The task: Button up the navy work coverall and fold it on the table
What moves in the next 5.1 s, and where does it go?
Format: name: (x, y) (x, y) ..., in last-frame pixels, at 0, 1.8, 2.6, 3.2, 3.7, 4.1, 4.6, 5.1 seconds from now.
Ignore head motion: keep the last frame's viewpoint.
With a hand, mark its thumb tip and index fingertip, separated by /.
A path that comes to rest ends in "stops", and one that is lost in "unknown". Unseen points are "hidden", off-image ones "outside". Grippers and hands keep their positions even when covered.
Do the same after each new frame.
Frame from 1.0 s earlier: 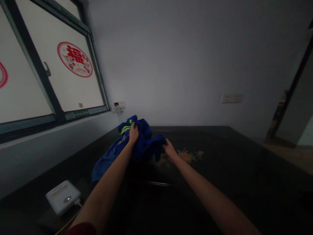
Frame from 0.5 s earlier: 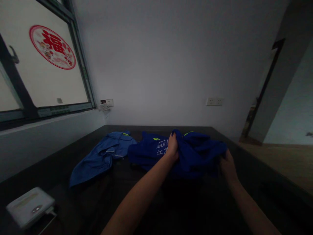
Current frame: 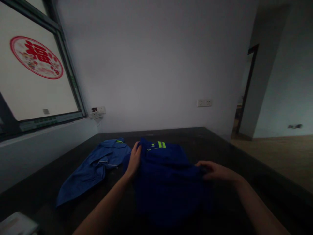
navy work coverall with reflective stripes: (166, 180) (150, 195) (161, 198) (169, 200) (169, 196) (171, 193) (170, 192) (172, 191)
right hand: (202, 175)/(195, 168) (185, 165)/(182, 154) unknown

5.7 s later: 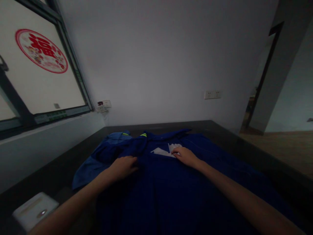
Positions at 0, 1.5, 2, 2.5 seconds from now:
navy work coverall with reflective stripes: (174, 181) (174, 186) (169, 188) (171, 192)
right hand: (174, 155)/(171, 155) (153, 155)/(153, 158) (157, 149)/(156, 143) (174, 175)/(170, 162)

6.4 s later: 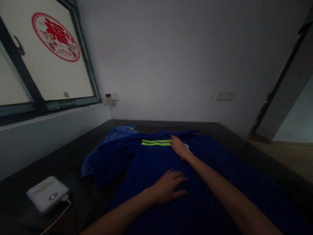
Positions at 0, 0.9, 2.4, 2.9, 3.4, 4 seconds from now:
navy work coverall with reflective stripes: (175, 168) (172, 177) hidden (176, 179) (176, 170) (180, 170)
left hand: (186, 194)/(189, 181) (109, 163)/(107, 156) unknown
right hand: (172, 144)/(170, 139) (167, 157)/(167, 151) (167, 157)/(167, 151) (194, 159)/(190, 159) (245, 168)/(240, 164) (273, 187)/(261, 176)

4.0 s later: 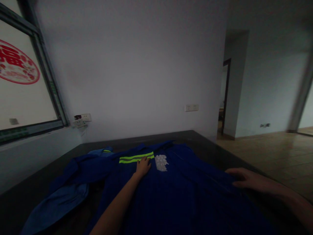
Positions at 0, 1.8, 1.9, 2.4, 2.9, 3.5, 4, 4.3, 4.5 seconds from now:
navy work coverall with reflective stripes: (159, 188) (159, 203) (159, 204) (159, 202) (160, 202) (156, 202) (155, 204) stops
left hand: (151, 163)/(152, 158) (162, 158)/(156, 150) (163, 160)/(162, 151) (174, 182)/(173, 171) (173, 181)/(173, 171) (117, 201)/(109, 207) (94, 217)/(96, 219) (88, 226)/(85, 234) (92, 217)/(89, 220)
right hand: (230, 181)/(223, 173) outside (186, 171)/(182, 168) (185, 153)/(185, 151) (213, 146)/(213, 141) (194, 179)/(200, 182) (204, 190)/(207, 193) (206, 193)/(213, 198) (205, 187)/(210, 192)

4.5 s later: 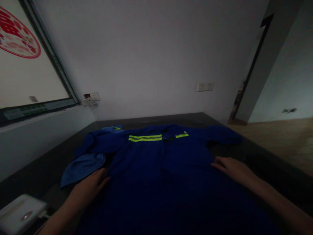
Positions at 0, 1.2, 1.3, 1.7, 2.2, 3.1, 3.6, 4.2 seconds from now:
right hand: (212, 164)/(216, 169) outside/(182, 217) (197, 223)/(184, 207) (166, 149)/(159, 146) (164, 147)/(160, 146) (164, 142)/(162, 141) stops

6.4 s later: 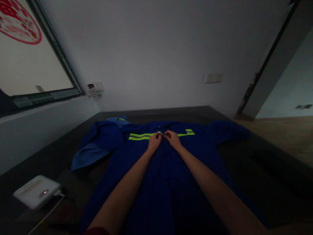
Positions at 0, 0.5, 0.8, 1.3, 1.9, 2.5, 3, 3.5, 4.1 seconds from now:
left hand: (161, 135)/(163, 136) (162, 135)/(162, 137) (161, 135)/(161, 138) (160, 136)/(160, 137) (162, 137)/(162, 135) (161, 138)/(162, 135) (161, 135)/(162, 136) (160, 136)/(163, 133) (161, 133)/(163, 129)
right hand: (164, 136)/(164, 136) (164, 136)/(164, 137) (164, 136)/(164, 137) (164, 136)/(163, 136) (164, 134)/(165, 136) (164, 134)/(165, 136) (170, 133)/(168, 128) (171, 129)/(169, 128) (172, 126)/(169, 124)

